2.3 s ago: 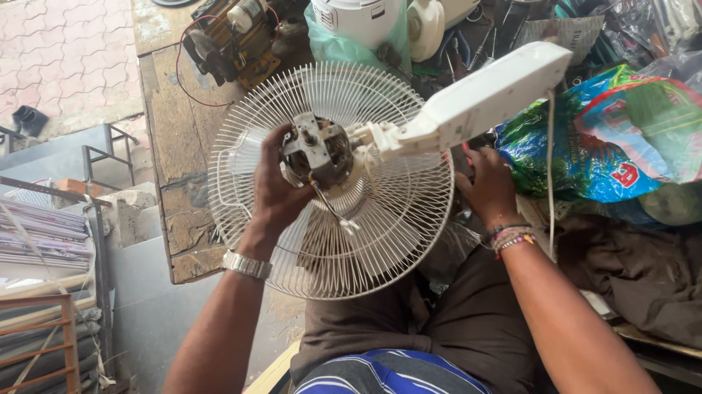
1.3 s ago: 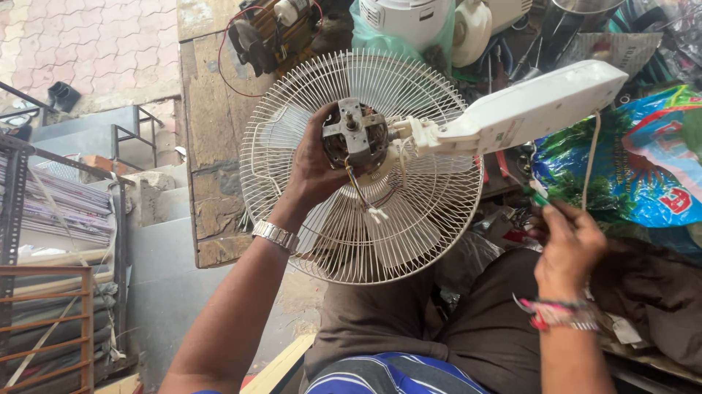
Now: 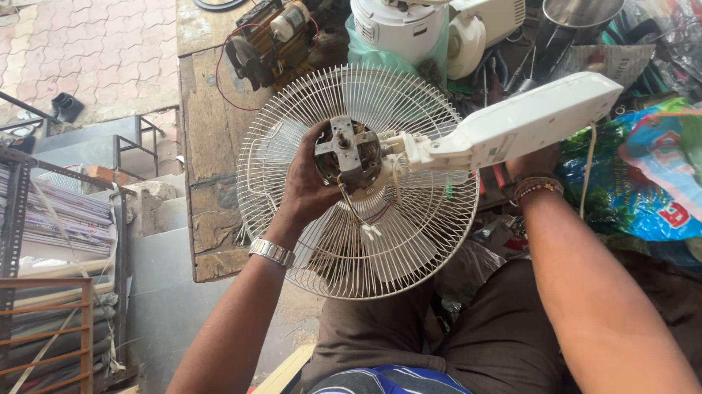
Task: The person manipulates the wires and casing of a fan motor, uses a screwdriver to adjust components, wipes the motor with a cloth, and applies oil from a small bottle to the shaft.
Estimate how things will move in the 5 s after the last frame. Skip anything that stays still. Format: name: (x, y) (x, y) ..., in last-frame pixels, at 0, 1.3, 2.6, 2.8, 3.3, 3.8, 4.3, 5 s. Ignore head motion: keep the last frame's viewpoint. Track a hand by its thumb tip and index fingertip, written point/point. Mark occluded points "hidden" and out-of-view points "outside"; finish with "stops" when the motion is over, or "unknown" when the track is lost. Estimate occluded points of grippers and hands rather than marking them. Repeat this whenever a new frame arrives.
long screwdriver with red and green handle: hidden hidden (494, 283) (453, 262) (408, 227) (383, 197) (436, 239) (395, 227)
right hand: (504, 128)/(515, 115) (505, 130)/(521, 116) (496, 313)/(497, 294) (456, 290)/(459, 269) (408, 258)/(414, 228) (383, 193)/(364, 205) (438, 259)/(416, 249) (400, 246)/(387, 245)

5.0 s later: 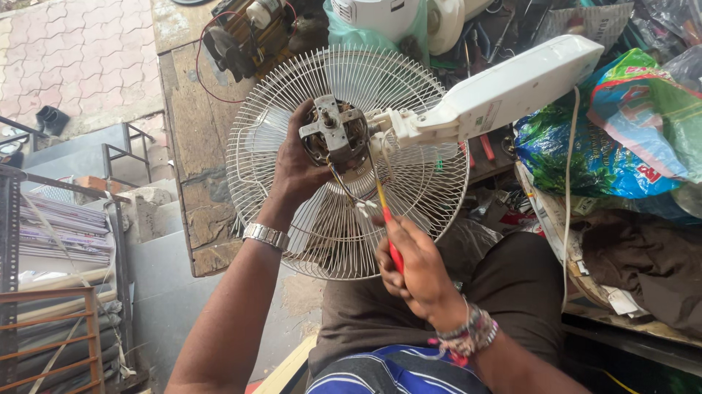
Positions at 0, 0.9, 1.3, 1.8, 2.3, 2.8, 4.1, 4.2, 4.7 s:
long screwdriver with red and green handle: (385, 208) (431, 241) (430, 245) (429, 246) (426, 243) (408, 245) (439, 240) (455, 234) (431, 187)
left hand: (355, 168)/(313, 102) (357, 169)/(319, 102) (357, 169)/(319, 101) (355, 168)/(317, 101) (356, 166)/(319, 102) (357, 168)/(318, 103) (350, 176)/(299, 102) (350, 176)/(298, 101) (348, 177)/(313, 106)
right hand: (392, 226)/(379, 227) (441, 271)/(437, 246) (436, 275)/(438, 247) (432, 276)/(435, 246) (430, 271)/(433, 243) (424, 262)/(402, 246) (451, 268)/(445, 243) (470, 263)/(464, 238) (443, 209)/(439, 192)

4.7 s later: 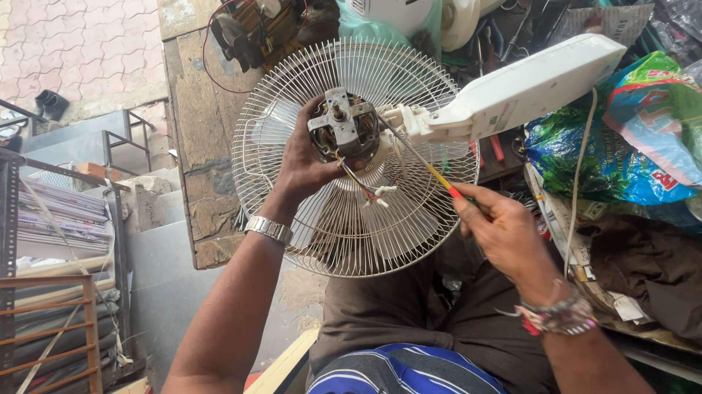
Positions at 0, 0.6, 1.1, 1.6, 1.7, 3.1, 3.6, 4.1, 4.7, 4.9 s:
long screwdriver with red and green handle: (444, 183) (457, 189) (444, 185) (423, 196) (418, 203) (455, 211) (483, 202) (453, 209) (421, 181) (423, 183)
left hand: (361, 170)/(326, 96) (361, 170)/(328, 99) (359, 168)/(331, 98) (359, 168)/(329, 98) (360, 168)/(330, 96) (364, 167)/(320, 94) (364, 167)/(317, 92) (364, 168)/(320, 93) (328, 177)/(304, 145) (366, 189)/(354, 192)
right hand: (456, 205)/(451, 189) (471, 208)/(465, 189) (457, 204)/(451, 186) (431, 223)/(428, 203) (429, 222)/(420, 207) (452, 236)/(452, 225) (492, 239)/(502, 207) (457, 237)/(467, 212) (420, 217)/(431, 192) (419, 213)/(418, 196)

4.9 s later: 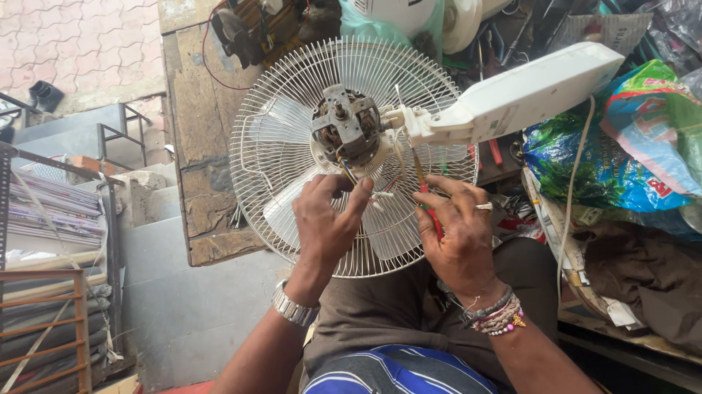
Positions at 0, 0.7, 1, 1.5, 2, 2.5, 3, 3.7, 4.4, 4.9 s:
long screwdriver with red and green handle: (422, 182) (427, 173) stops
left hand: (366, 186)/(354, 188) (341, 170)/(330, 175) (340, 164)/(330, 164) (336, 156)/(325, 160) (329, 156)/(319, 159) (329, 154)/(322, 155) (330, 144)/(313, 147) (334, 151)/(319, 142) (335, 150)/(305, 96) (289, 100)/(288, 88)
right hand: (418, 211)/(418, 194) (371, 172)/(380, 104) (350, 162)/(320, 60) (348, 151)/(324, 94) (354, 148)/(321, 88) (346, 152)/(311, 74) (350, 154)/(319, 81) (348, 155)/(318, 84) (347, 157)/(318, 90) (346, 164)/(317, 96)

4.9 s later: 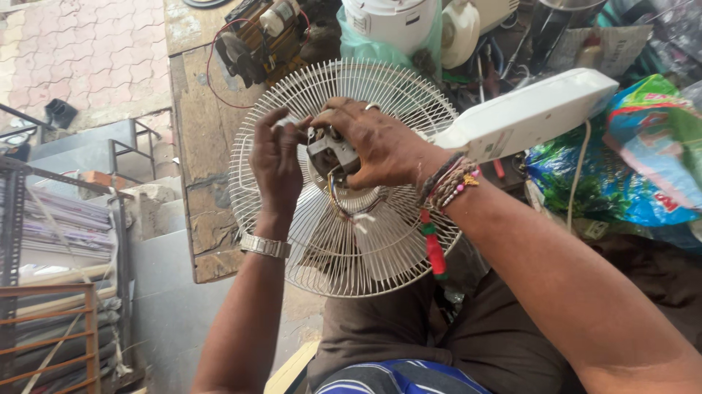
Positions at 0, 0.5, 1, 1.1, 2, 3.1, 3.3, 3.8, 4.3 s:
long screwdriver with red and green handle: (424, 210) (424, 210) (424, 210) (424, 210) (424, 210) (414, 214) (415, 211) (417, 237) (417, 237)
left hand: (286, 124)/(285, 112) (339, 188)/(297, 126) (326, 158)/(301, 128) (329, 161)/(301, 129) (332, 178)/(300, 119) (355, 183)/(290, 100) (357, 185)/(298, 98) (360, 180)/(321, 112) (361, 182)/(327, 110)
right hand: (343, 186)/(312, 121) (346, 183)/(314, 119) (332, 177)/(312, 111) (332, 179)/(310, 108) (338, 188)/(313, 93) (419, 253)/(420, 218) (415, 249)/(420, 213) (429, 244)/(439, 220) (562, 229)/(572, 221)

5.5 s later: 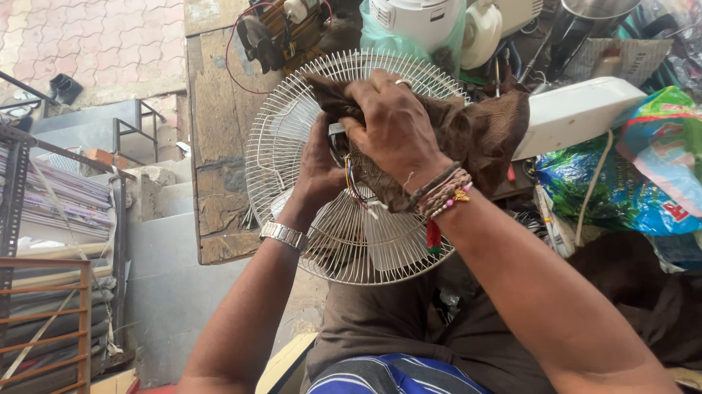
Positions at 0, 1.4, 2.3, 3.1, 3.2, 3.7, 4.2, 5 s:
white wall fan with exposed motor: (373, 156) (370, 152) (377, 151) (385, 154) (384, 152) (388, 153) (383, 152) (382, 147)
brown cloth: (444, 137) (407, 155) (434, 144) (640, 268) (642, 280) (637, 296) (674, 296) (641, 221)
left hand: (380, 164)/(347, 108) (379, 169)/(350, 103) (377, 169)/(352, 107) (384, 168)/(350, 98) (386, 168)/(350, 97) (386, 163)/(354, 94) (384, 163)/(352, 92) (390, 164)/(340, 97)
right hand: (346, 124)/(355, 102) (374, 105)/(369, 100) (364, 124)/(365, 107) (622, 269)/(639, 249) (629, 298)/(647, 272) (638, 307)/(637, 290) (654, 280)/(684, 271) (617, 35)/(627, 23)

